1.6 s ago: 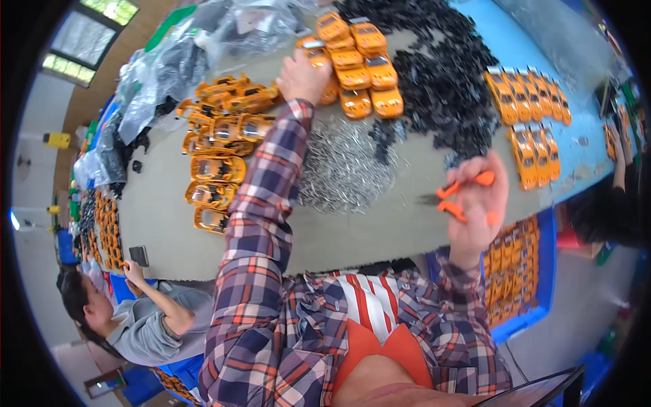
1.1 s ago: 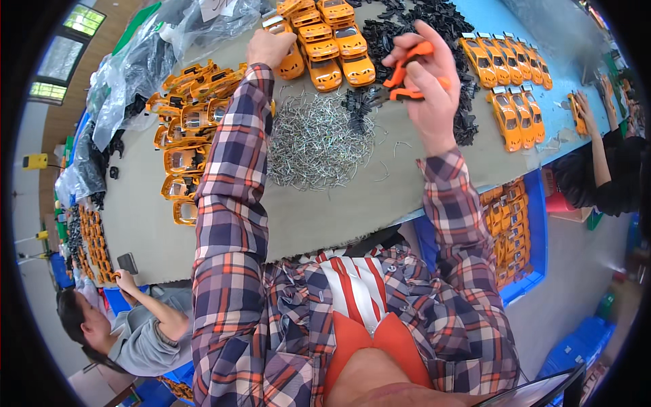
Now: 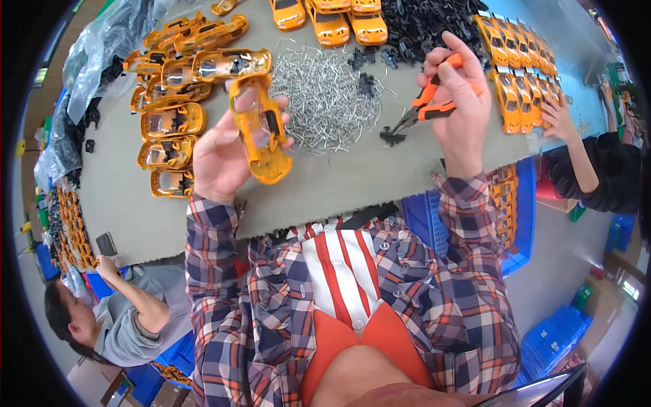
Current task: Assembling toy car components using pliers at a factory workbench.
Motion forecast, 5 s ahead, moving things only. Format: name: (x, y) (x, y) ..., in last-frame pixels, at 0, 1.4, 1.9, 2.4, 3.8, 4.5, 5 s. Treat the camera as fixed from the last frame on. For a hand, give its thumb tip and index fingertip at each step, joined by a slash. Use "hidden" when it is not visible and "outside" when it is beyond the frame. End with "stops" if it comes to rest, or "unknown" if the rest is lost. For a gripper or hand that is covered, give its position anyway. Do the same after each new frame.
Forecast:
orange-handled pliers: (423, 104) (302, 116) (291, 121) (297, 119) (406, 149) (458, 132) (440, 41)
orange toy car shell: (259, 127) (297, 134) (296, 135) (295, 141) (207, 33) (218, 33) (218, 33)
orange toy car shell: (226, 5) (226, 5) (226, 5) (226, 5) (226, 5) outside outside
small black plastic part: (391, 136) (273, 145) (274, 155) (279, 157) hidden hidden hidden
left hand: (234, 125)/(263, 83) (263, 99)/(306, 92) (263, 102)/(300, 91) (263, 107)/(300, 93) (190, 25)/(183, 21) (222, 0)/outside outside
right hand: (449, 65)/(448, 36) (317, 91)/(310, 38) (284, 87)/(276, 38) (293, 76)/(287, 37) (423, 145)/(439, 93) (497, 119)/(494, 69) (479, 33)/(489, 8)

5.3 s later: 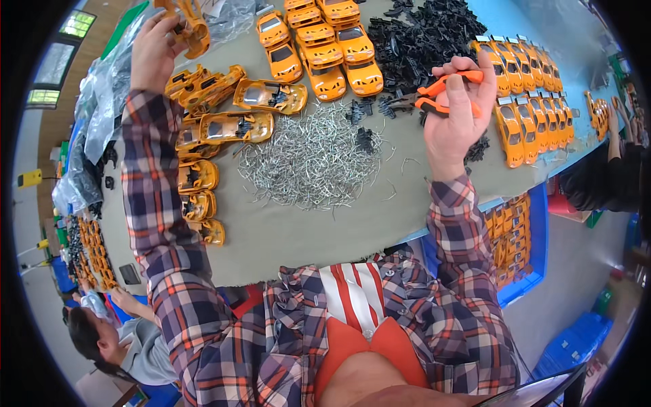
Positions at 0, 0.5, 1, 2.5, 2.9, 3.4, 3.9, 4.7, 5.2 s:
orange-handled pliers: (427, 98) (426, 82) (412, 162) (270, 214) (271, 211) (273, 236) (367, 213) (418, 184) (432, 130)
orange toy car shell: (188, 25) (264, 200) (278, 191) (287, 189) (287, 189) (289, 182) (212, 124) (169, 78) (169, 78)
orange toy car shell: (272, 28) (272, 28) (272, 28) (272, 28) (272, 28) (272, 28) (272, 28) (272, 28) (254, 33)
small black plastic part: hidden hidden (374, 186) (258, 231) (262, 230) (252, 239) (214, 132) hidden hidden
left hand: (171, 17)/(179, 14) (224, 178)/(264, 159) (236, 163)/(288, 156) (249, 171)/(284, 155) (251, 173)/(282, 157) (254, 161)/(287, 156) (163, 118)/(189, 100) (229, 33)/(227, 30) (242, 29)/(247, 15)
right hand: (457, 78)/(479, 53) (455, 54)/(478, 40) (443, 132)/(449, 93) (272, 199)/(254, 152) (263, 188)/(248, 141) (280, 233)/(279, 192) (392, 219)/(429, 137) (454, 181)/(464, 118) (480, 114)/(495, 73)

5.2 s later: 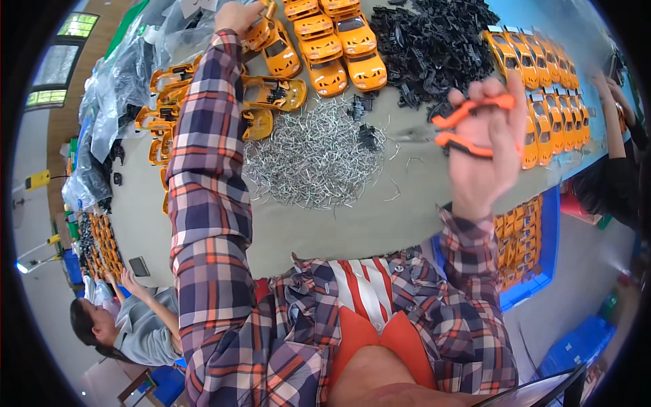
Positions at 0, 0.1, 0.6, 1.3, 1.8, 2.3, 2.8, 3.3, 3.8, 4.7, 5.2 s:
orange-handled pliers: (448, 131) (437, 121) (423, 115) (447, 156) (396, 197) (283, 217) (277, 228) (278, 205) (278, 220) (278, 206) (269, 237)
orange toy car shell: (259, 28) (259, 30) (262, 29) (208, 35) (270, 219) (270, 218) (275, 218) (276, 219) (274, 215) (275, 218) (280, 205)
small black plastic part: (368, 137) (368, 137) (374, 136) (411, 181) (324, 240) (258, 235) (270, 230) (279, 220) (268, 228) (273, 227) (302, 184)
left hand: (248, 24)/(252, 10) (252, 24)/(255, 12) outside (201, 19)/(229, 4) (236, 161)/(286, 151) (248, 168)/(294, 155) (257, 170)/(288, 157) (260, 172)/(292, 155) (260, 168)/(288, 153) (263, 172)/(292, 158) (257, 156)/(298, 149)
right hand: (497, 117)/(513, 73) (483, 100)/(499, 63) (467, 81)/(471, 65) (467, 125)/(482, 91) (449, 187)/(461, 134) (298, 207)/(289, 162) (277, 218)/(258, 173) (256, 184)/(246, 138) (275, 209)/(260, 158) (268, 190)/(252, 141) (272, 238)/(260, 191)

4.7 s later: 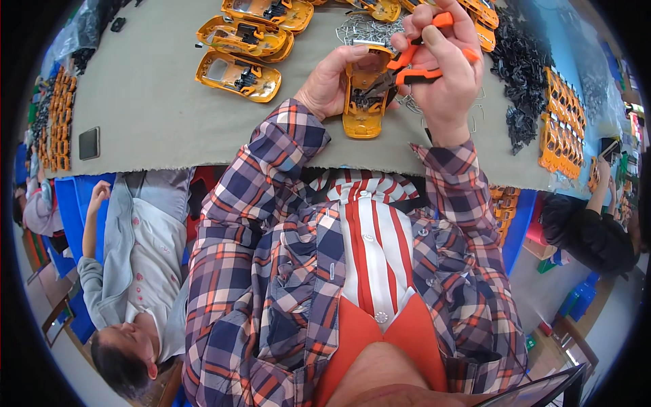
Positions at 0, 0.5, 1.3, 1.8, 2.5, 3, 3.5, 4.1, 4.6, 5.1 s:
orange-handled pliers: (401, 70) (407, 82) (506, 153) (544, 160) (552, 164) (551, 74) (533, 54) (512, 14) (518, 16) (510, 23)
orange toy car shell: (366, 93) (367, 86) outside outside outside outside outside hidden hidden hidden
orange toy car shell: outside outside outside outside outside (332, 73) (355, 99) (364, 102) stops
small black plastic part: hidden hidden hidden hidden hidden hidden (497, 54) (507, 48) (512, 48) (507, 58)
left hand: (360, 44)/(394, 53) (353, 31)/(387, 56) outside outside outside (299, 35)/(339, 51) (330, 61)/(367, 66) (347, 69)/(381, 74) (352, 71)/(384, 72) (357, 71)/(388, 73)
right hand: (439, 33)/outside (421, 82)/(452, 22) (528, 158)/(540, 117) (565, 172)/(573, 131) (581, 176)/(587, 142) (584, 74)/(591, 62) (558, 46)/(564, 23) outside outside (521, 1)/outside

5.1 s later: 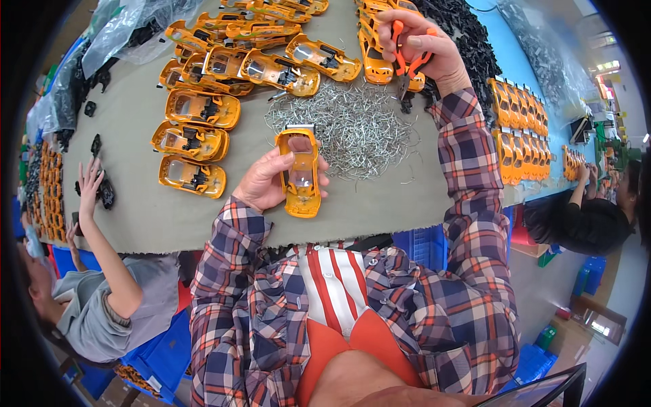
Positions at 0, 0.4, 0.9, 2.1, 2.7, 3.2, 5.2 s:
orange-handled pliers: (406, 69) (415, 69) (414, 74) (462, 142) (452, 152) (438, 149) (303, 162)
orange toy car shell: (300, 171) (298, 171) (300, 171) (294, 179) (387, 184) (349, 180) (288, 179)
small black plastic part: (405, 104) (403, 104) (394, 108) (432, 164) (423, 177) (403, 165) (283, 188)
left hand: (288, 152)/(317, 142) (288, 151)/(316, 141) (290, 154)/(315, 142) (263, 137)/(318, 143) (393, 150)/(407, 156) (347, 140)/(367, 140) (268, 127)/(308, 125)
right hand: (413, 44)/(377, 22) (417, 36)/(396, 10) (434, 37)/(404, 7) (483, 101)/(490, 83) (464, 114)/(474, 92) (464, 119)/(476, 97) (311, 117)/(309, 72)

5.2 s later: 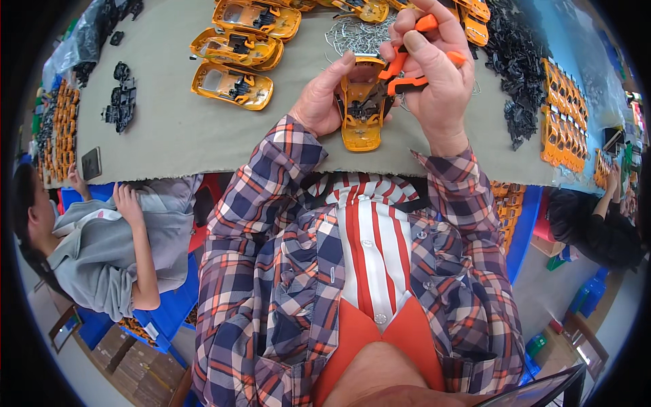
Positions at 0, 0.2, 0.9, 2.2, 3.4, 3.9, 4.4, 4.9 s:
orange-handled pliers: (393, 80) (389, 83) (411, 109) (547, 161) (516, 59) (535, 99) (534, 90) (535, 103)
orange toy car shell: (362, 104) (360, 105) (359, 117) hidden hidden hidden hidden hidden
orange toy car shell: hidden hidden outside outside outside outside (399, 96) (392, 104)
small black plastic part: (359, 109) (357, 111) (357, 125) hidden hidden hidden hidden hidden
small black plastic part: hidden hidden hidden hidden hidden (498, 110) (498, 93) (506, 115)
left hand: (341, 50)/(382, 62) (339, 51)/(380, 62) (357, 64)/(383, 81) outside outside outside (326, 58)/(364, 67) (333, 58)/(371, 71)
right hand: (419, 30)/outside (415, 33)/outside (421, 95)/(454, 32) (576, 175)/(583, 139) (549, 52)/(553, 55) (561, 84)/(568, 74) (563, 80)/(571, 75) (557, 84)/(567, 73)

